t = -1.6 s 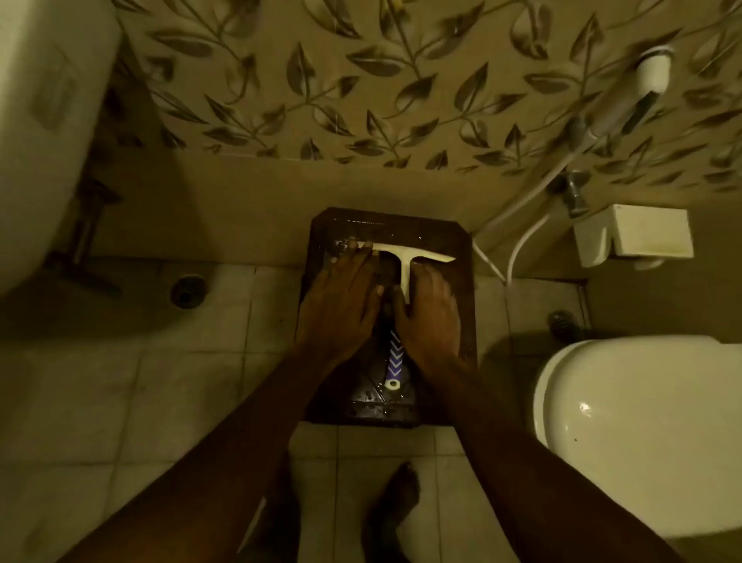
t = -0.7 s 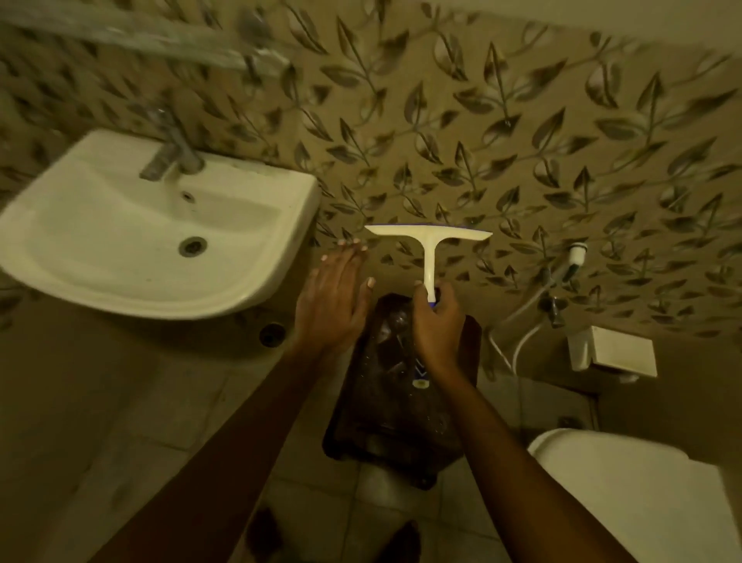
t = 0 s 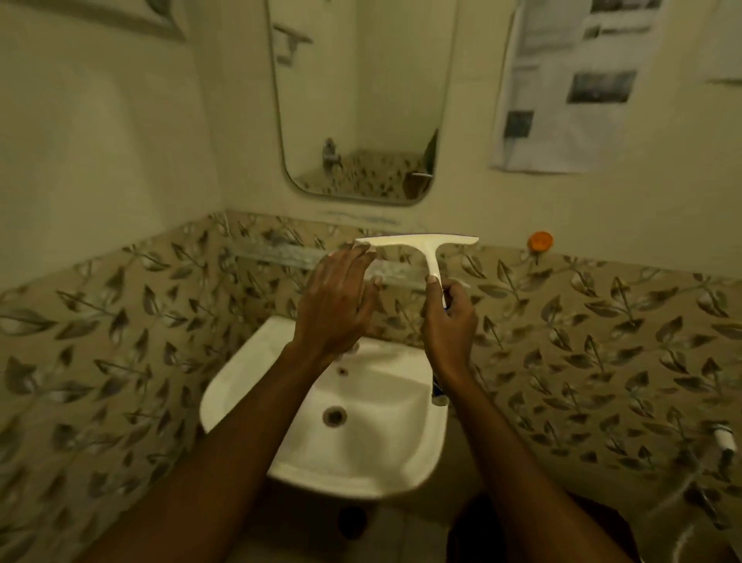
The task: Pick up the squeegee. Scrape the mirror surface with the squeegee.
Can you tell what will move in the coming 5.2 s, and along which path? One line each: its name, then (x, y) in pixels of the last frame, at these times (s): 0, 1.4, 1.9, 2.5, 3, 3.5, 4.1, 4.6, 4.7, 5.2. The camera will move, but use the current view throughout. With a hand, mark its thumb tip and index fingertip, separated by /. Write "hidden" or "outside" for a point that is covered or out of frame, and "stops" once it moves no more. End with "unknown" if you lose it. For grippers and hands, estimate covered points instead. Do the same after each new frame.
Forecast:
white squeegee with blue striped handle: (435, 273) outside outside outside outside outside (407, 16) outside outside outside
left hand: (375, 278)/(370, 254) outside outside/(270, 6) outside/(271, 12) outside/(272, 16) outside/(273, 20) (257, 2)/(273, 35) (259, 10)/(275, 44) stops
right hand: (435, 277)/(425, 296) outside outside/(385, 9) outside outside/(391, 29) outside/(388, 20) (399, 8)/(395, 44) outside outside outside

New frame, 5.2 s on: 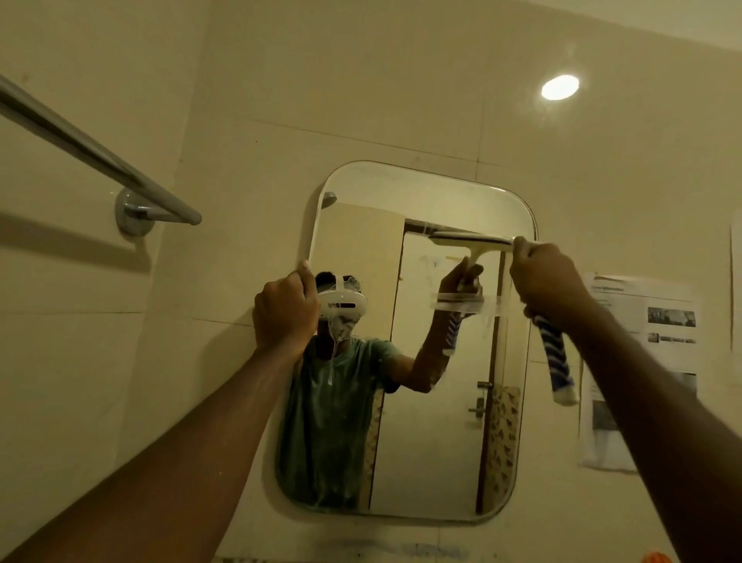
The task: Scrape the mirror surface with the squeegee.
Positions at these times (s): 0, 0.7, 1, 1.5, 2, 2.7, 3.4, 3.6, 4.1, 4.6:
white squeegee with blue striped handle: (523, 254) (514, 312) (498, 401) (505, 416) (504, 382) (493, 451) (490, 531) (491, 526) (482, 545) (483, 553)
left hand: (302, 259)/(305, 295) (300, 265)/(302, 296) (299, 279)/(301, 313) (297, 298)/(299, 328) (298, 299)/(298, 327) (297, 302)/(296, 325) stops
right hand: (516, 236)/(509, 272) (509, 299)/(499, 332) (491, 392)/(482, 431) (503, 416)/(488, 448) (500, 376)/(490, 410) (490, 453)/(476, 480) (489, 532)/outside (491, 525)/outside (485, 544)/outside (483, 551)/outside

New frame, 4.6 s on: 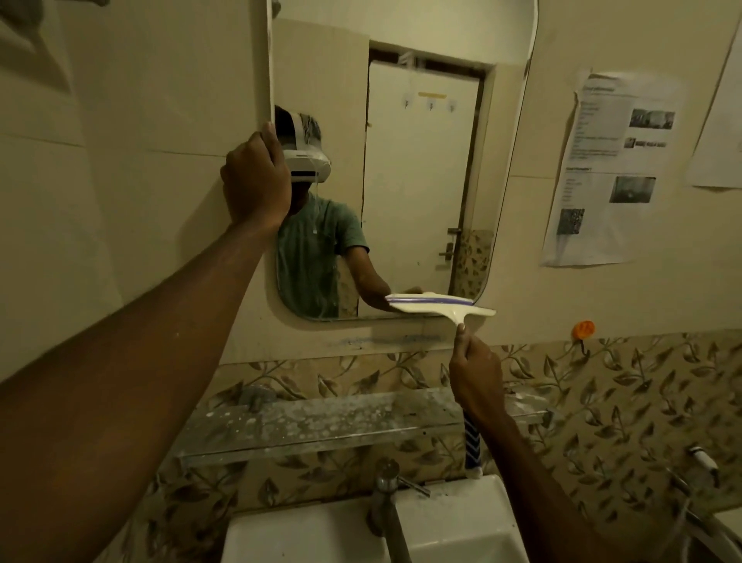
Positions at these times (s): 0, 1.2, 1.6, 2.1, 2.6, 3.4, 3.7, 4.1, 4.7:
white squeegee with blue striped handle: (461, 329) outside (451, 22) outside outside (446, 97) outside (441, 143) (433, 183)
left hand: (268, 120)/(268, 145) outside/(270, 31) outside/(267, 40) outside/(267, 39) outside/(264, 38) outside/(266, 39) outside/(265, 43) outside/(269, 55) (252, 38)/(265, 88)
right hand: (461, 328)/(450, 356) outside/(466, 17) (449, 1)/(433, 59) outside outside (437, 78)/(432, 121) outside (436, 125)/(427, 175) (429, 171)/(420, 214)

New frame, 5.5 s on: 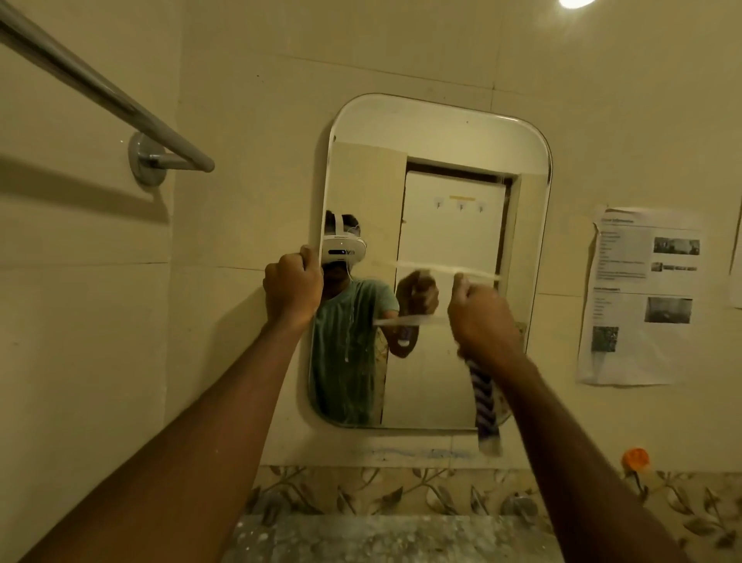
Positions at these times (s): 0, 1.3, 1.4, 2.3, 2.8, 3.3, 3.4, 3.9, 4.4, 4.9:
white squeegee with blue striped handle: (461, 288) (457, 358) (452, 344) (441, 434) (439, 435) (437, 451) (441, 417) (434, 201) (406, 210) (404, 134)
left hand: (303, 241)/(312, 276) (301, 265)/(311, 291) (301, 266)/(310, 292) (302, 273)/(312, 296) (300, 274)/(311, 298) (291, 275)/(307, 303) (291, 268)/(306, 300) (302, 168)/(324, 209) (290, 166)/(321, 208) (288, 170)/(323, 211)
right hand: (456, 272)/(447, 310) (455, 350)/(441, 387) (452, 332)/(440, 370) (441, 427)/(427, 467) (440, 433)/(426, 471) (439, 451)/(425, 492) (442, 415)/(428, 453) (436, 181)/(416, 217) (400, 196)/(390, 235) (396, 121)/(396, 140)

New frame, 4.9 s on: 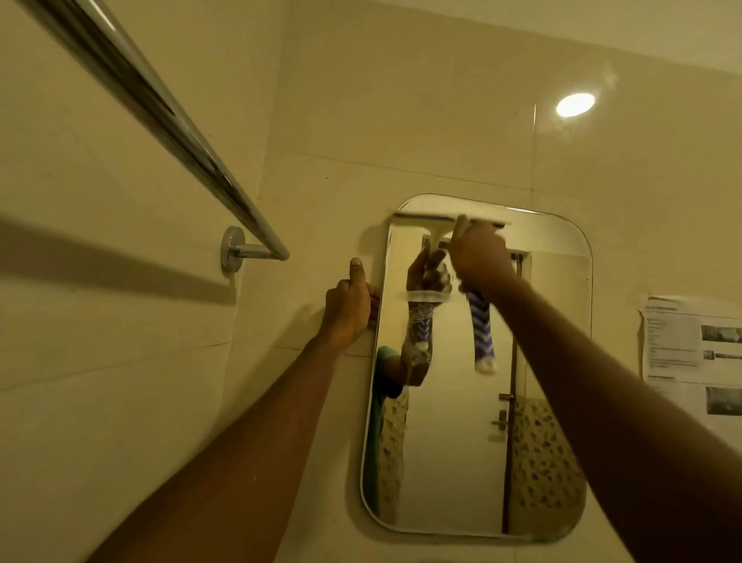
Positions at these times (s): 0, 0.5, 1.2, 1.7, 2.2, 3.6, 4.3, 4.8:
white squeegee with blue striped handle: (464, 231) (472, 250) (488, 242) (467, 298) (467, 323) (457, 357) (442, 428) (438, 445)
left hand: (354, 259)/(380, 295) (349, 266)/(380, 295) (347, 270)/(379, 296) (346, 268)/(376, 296) (349, 273)/(375, 297) (354, 280)/(378, 300) (357, 280)/(379, 301) (361, 284)/(375, 302)
right hand: (458, 220)/(454, 235) (467, 234)/(462, 265) (480, 232)/(477, 253) (464, 282)/(451, 317) (464, 308)/(451, 341) (452, 348)/(439, 385) (437, 422)/(423, 457) (433, 445)/(417, 480)

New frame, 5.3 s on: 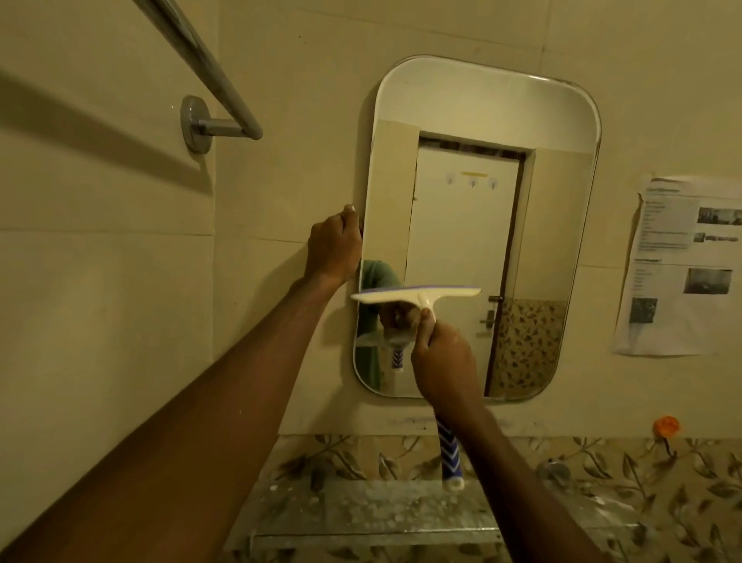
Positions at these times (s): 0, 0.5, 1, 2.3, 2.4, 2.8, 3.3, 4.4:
white squeegee with blue striped handle: (427, 315) (429, 326) (423, 367) (515, 353) (507, 381) (406, 262) (441, 184) (601, 128)
left hand: (348, 202)/(361, 237) (343, 216)/(358, 249) (343, 220)/(359, 250) (348, 219)/(361, 250) (347, 220)/(360, 251) (345, 214)/(359, 244) (346, 217)/(359, 247) (344, 150)/(356, 195)
right hand: (424, 309)/(411, 340) (430, 321)/(416, 348) (422, 362)/(410, 398) (517, 351)/(505, 384) (506, 384)/(495, 408) (406, 268)/(412, 275) (443, 175)/(464, 205) (598, 115)/(594, 160)

